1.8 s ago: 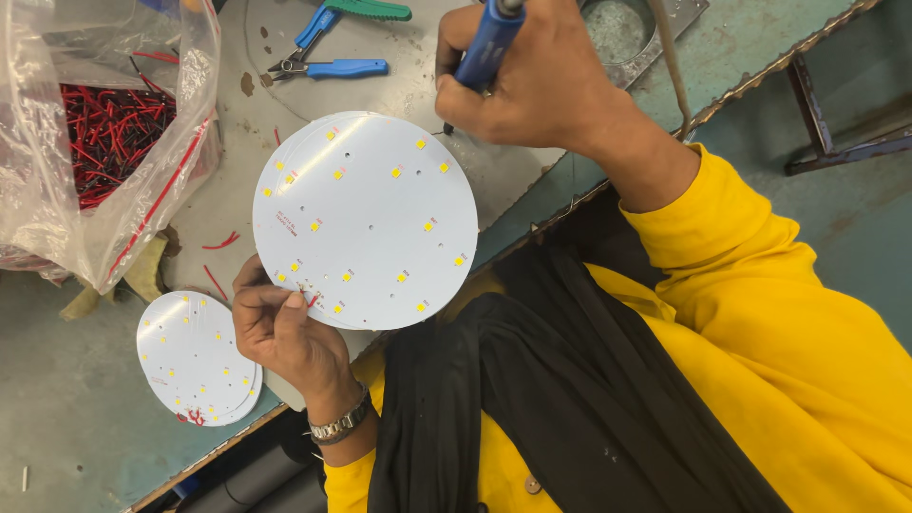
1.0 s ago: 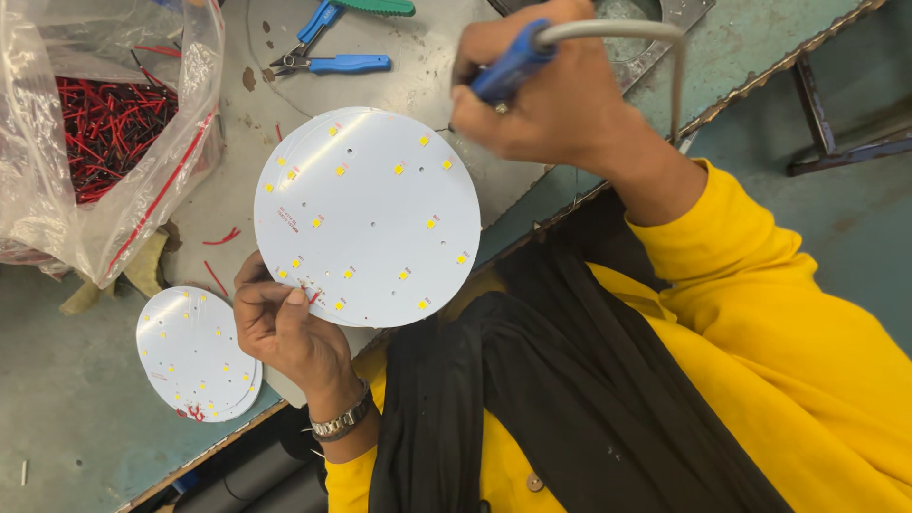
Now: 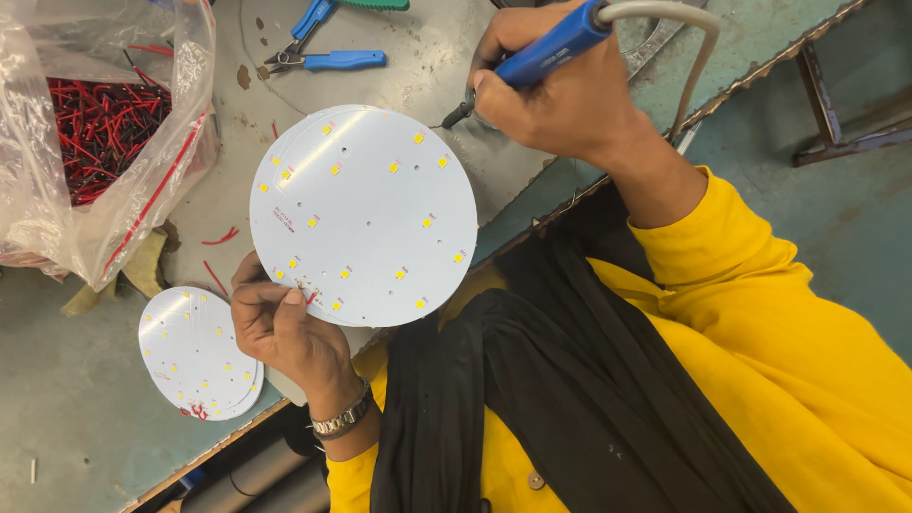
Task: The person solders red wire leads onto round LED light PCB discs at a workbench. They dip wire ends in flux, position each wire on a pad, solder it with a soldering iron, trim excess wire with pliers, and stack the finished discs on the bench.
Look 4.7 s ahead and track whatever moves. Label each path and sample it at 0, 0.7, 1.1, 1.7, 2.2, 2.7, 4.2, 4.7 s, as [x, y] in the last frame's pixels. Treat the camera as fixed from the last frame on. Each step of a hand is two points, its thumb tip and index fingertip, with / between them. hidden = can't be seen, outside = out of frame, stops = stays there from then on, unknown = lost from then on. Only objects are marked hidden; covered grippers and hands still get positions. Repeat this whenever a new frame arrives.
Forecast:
blue soldering iron: [516, 71] [551, 38] [524, 65] outside [367, 155] [335, 183] [334, 190] [390, 131]
short red wire: [311, 296] [278, 316] [283, 321] [275, 300] [271, 295] [273, 294] [276, 297] [281, 296]
left hand: [296, 292]/[288, 293] [287, 301]/[268, 301] [285, 310]/[268, 307] [310, 271]/[292, 266] [314, 252]/[290, 252] [309, 249]/[294, 248] [309, 247]/[299, 248] [312, 246]/[303, 250]
right hand: [485, 78]/[497, 83] [521, 37]/[516, 45] [489, 68]/[496, 74] [660, 12]/[651, 8] [341, 132]/[371, 109] [297, 176]/[347, 138] [298, 190]/[349, 147] [374, 93]/[404, 82]

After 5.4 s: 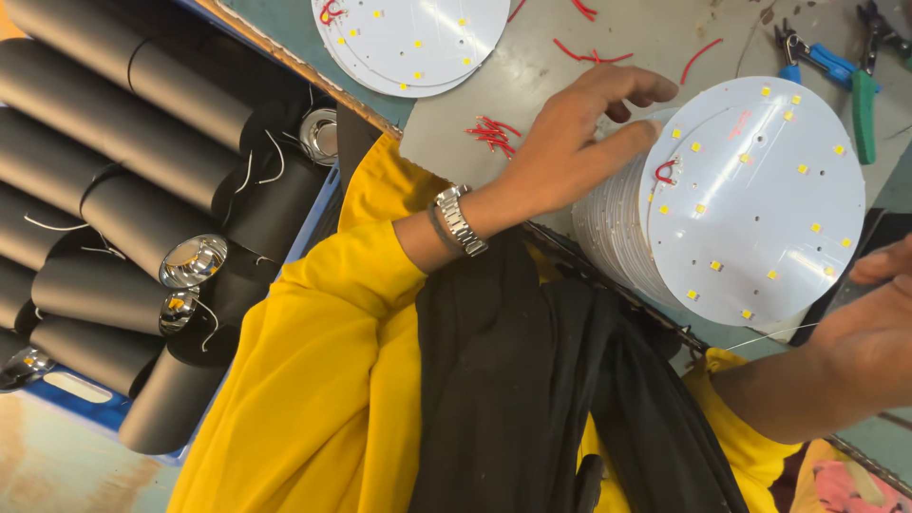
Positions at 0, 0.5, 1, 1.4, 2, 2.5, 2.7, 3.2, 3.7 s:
blue soldering iron: [897, 247] outside outside [897, 289] [848, 278] outside [888, 243] [858, 266] [837, 364]
round white LED disc: [757, 200] [755, 213] [745, 235] [752, 240] [790, 255] [480, 38] outside outside outside
round white LED disc: hidden hidden hidden hidden [736, 211] [736, 211] [736, 211] [704, 207] [738, 216]
left hand: [656, 138]/[665, 98] [701, 115]/[678, 109] [678, 126]/[664, 131] [657, 126]/[670, 104] [704, 253]/[740, 181] [354, 8]/outside outside [465, 126]/[463, 58] [681, 155]/[745, 101]
right hand: outside/[891, 263] outside/[881, 287] outside [870, 359]/outside [793, 323]/[864, 293] outside [798, 279]/[879, 261] [748, 272]/[833, 266] [737, 333]/[817, 360]

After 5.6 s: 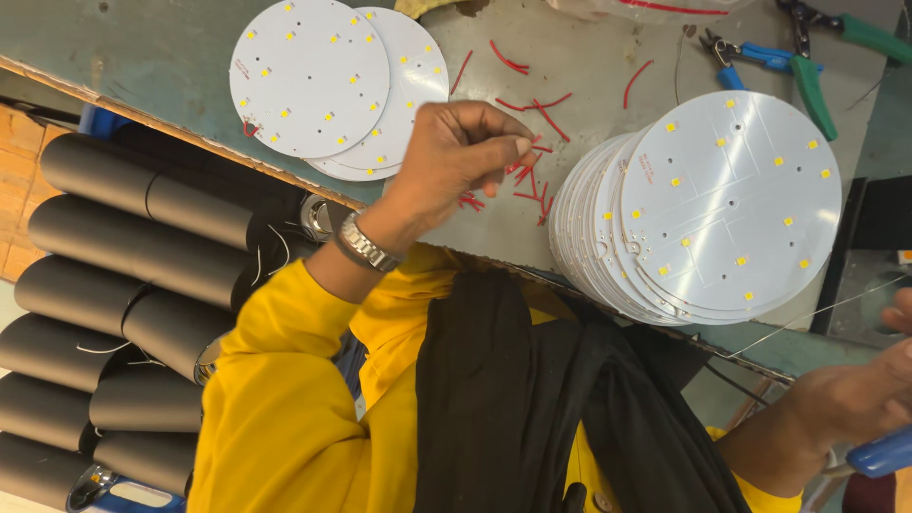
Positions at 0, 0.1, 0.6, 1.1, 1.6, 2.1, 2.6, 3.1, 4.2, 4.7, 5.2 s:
blue soldering iron: [886, 453] [887, 454] [885, 459] [889, 464] [892, 452] [879, 431] [875, 428] [879, 429] [870, 439] [874, 441] [856, 441]
short red wire: [539, 147] [550, 146] [558, 156] [560, 157] [562, 166] [511, 148] [460, 130] stops
left hand: [522, 147]/[525, 143] [531, 154]/[538, 143] [542, 165]/[552, 148] [545, 169]/[548, 151] [550, 180]/[536, 169] [477, 125]/[475, 115] [442, 111]/[447, 98] [450, 177]/[431, 177] [444, 181]/[444, 177] [438, 182]/[440, 176] [468, 205]/[475, 193]
right hand: outside/[898, 313] outside/[905, 311] outside/[905, 325] outside/[909, 331] outside/[896, 323] [863, 305]/[857, 281] [866, 307]/[857, 282] [871, 302]/[859, 291] [870, 311]/[854, 285] [866, 314]/[863, 298] [858, 310]/[838, 289]

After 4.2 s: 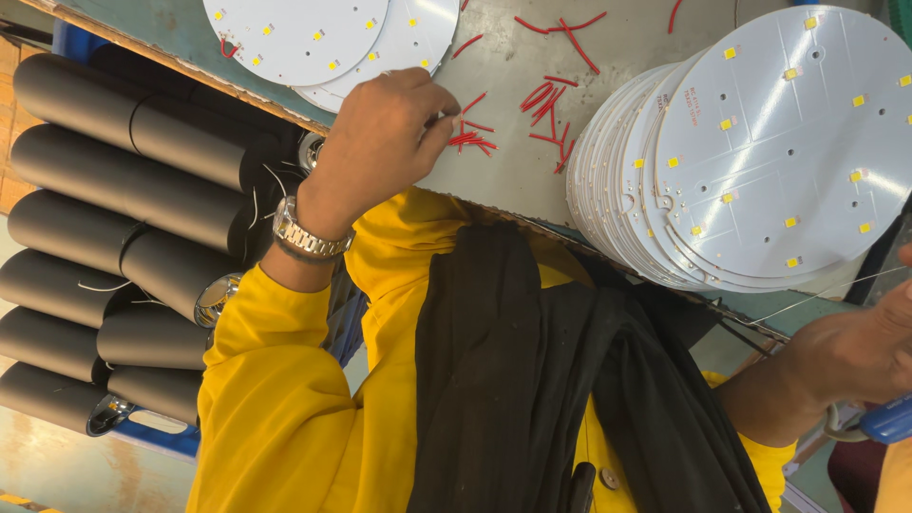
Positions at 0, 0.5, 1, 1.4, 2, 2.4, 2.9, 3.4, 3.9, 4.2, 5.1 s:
blue soldering iron: [891, 420] [889, 418] [875, 421] [872, 420] outside [879, 242] outside [911, 256] outside outside outside
small round flux tin: hidden hidden hidden hidden hidden outside outside [859, 244] outside outside [907, 320]
short red wire: hidden hidden hidden hidden [616, 152] [708, 243] [674, 238] [707, 248] [823, 317] [814, 299] [803, 236]
left hand: [448, 120]/[448, 115] [441, 121]/[444, 114] [474, 150]/[483, 136] [466, 148]/[459, 146] [601, 155]/[603, 123] [689, 242]/[688, 212] [653, 240]/[666, 226] [682, 250]/[695, 237] [786, 323]/[799, 310] [782, 301]/[799, 287] [773, 244]/[778, 225]
right hand: outside/[906, 256] [908, 288]/[907, 270] [905, 284]/[885, 259] [910, 289]/[887, 251] [814, 268]/outside [713, 251]/[852, 266] [772, 264]/outside [762, 233]/[902, 246] [752, 317]/outside [734, 306]/outside [741, 285]/outside

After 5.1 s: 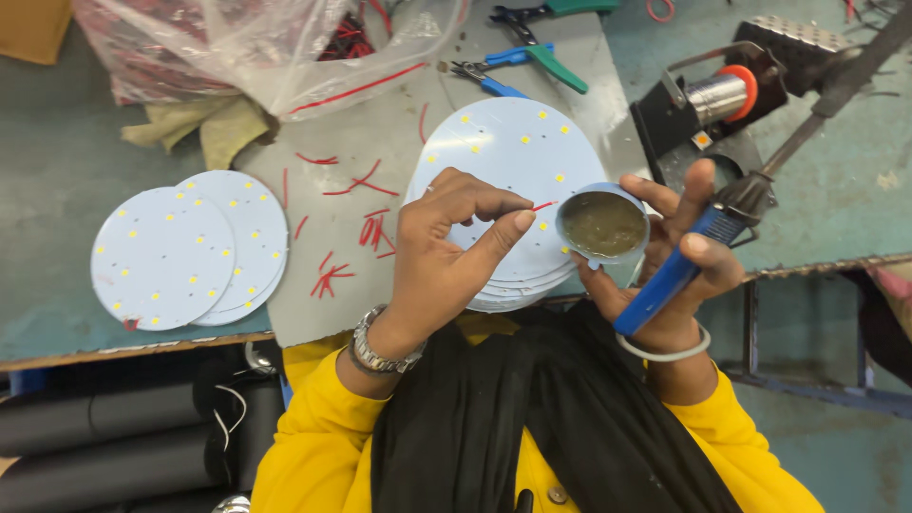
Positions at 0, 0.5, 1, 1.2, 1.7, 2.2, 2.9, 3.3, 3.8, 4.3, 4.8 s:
blue soldering iron: [730, 217] [707, 201] [647, 176] [632, 177] [630, 191] [649, 256] [658, 259] [662, 210] [639, 195] [627, 195] [772, 165]
small round flux tin: [603, 224] [570, 218] [511, 214] [501, 218] [504, 246] [524, 309] [533, 297] [534, 246] [520, 231] [514, 229] [634, 183]
short red wire: [540, 207] [462, 173] [438, 194] [471, 205] [462, 196] [491, 193] [496, 189] [495, 200] [494, 218] [499, 214] [457, 203]
left hand: [527, 222]/[524, 209] [454, 191]/[462, 189] [444, 209]/[447, 198] [473, 221]/[461, 207] [462, 211]/[459, 205] [485, 206]/[482, 217] [495, 203]/[493, 207] [497, 217]/[489, 212] [493, 231]/[485, 223] [498, 227]/[492, 219] [455, 217]/[447, 208]
right hand: [574, 253]/[679, 244] [557, 244]/[657, 227] [506, 242]/[597, 214] [497, 244]/[583, 215] [502, 281]/[593, 235] [515, 340]/[608, 304] [521, 333]/[588, 281] [520, 283]/[622, 245] [501, 263]/[597, 234] [498, 268]/[587, 234] [595, 220]/[717, 192]

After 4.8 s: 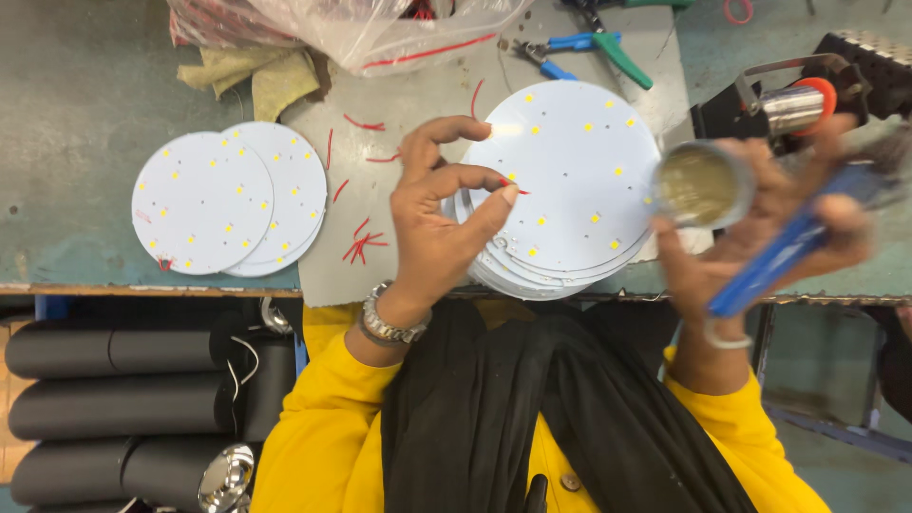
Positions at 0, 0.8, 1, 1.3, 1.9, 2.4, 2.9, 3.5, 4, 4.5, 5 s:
blue soldering iron: [855, 185] [800, 210] [805, 225] [835, 250] [765, 208] [726, 206] [713, 201] [703, 195] [762, 217] [856, 266] [875, 210]
small round flux tin: [701, 187] [671, 199] [671, 199] [671, 199] [671, 199] [671, 199] [671, 199] [671, 199] [671, 199] [671, 199] hidden
short red wire: [513, 185] [501, 237] [502, 236] [468, 249] [460, 242] [459, 235] [452, 237] [450, 239] [445, 242] [452, 238] [492, 230]
left hand: [508, 199]/[501, 189] [500, 238]/[488, 236] [500, 242]/[490, 240] [472, 248]/[464, 246] [468, 243]/[459, 238] [469, 235]/[452, 230] [464, 240]/[452, 234] [463, 242]/[446, 238] [456, 244]/[446, 240] [459, 241]/[448, 234] [491, 237]/[483, 229]
right hand: [646, 221]/[791, 206] [693, 224]/[761, 220] [728, 241]/[791, 232] [838, 289]/[886, 257] [765, 190]/[766, 199] [713, 188]/[723, 194] [698, 184]/[708, 191] [685, 179]/[696, 185] [773, 201]/[780, 208] [898, 255]/[858, 257] outside/[878, 222]

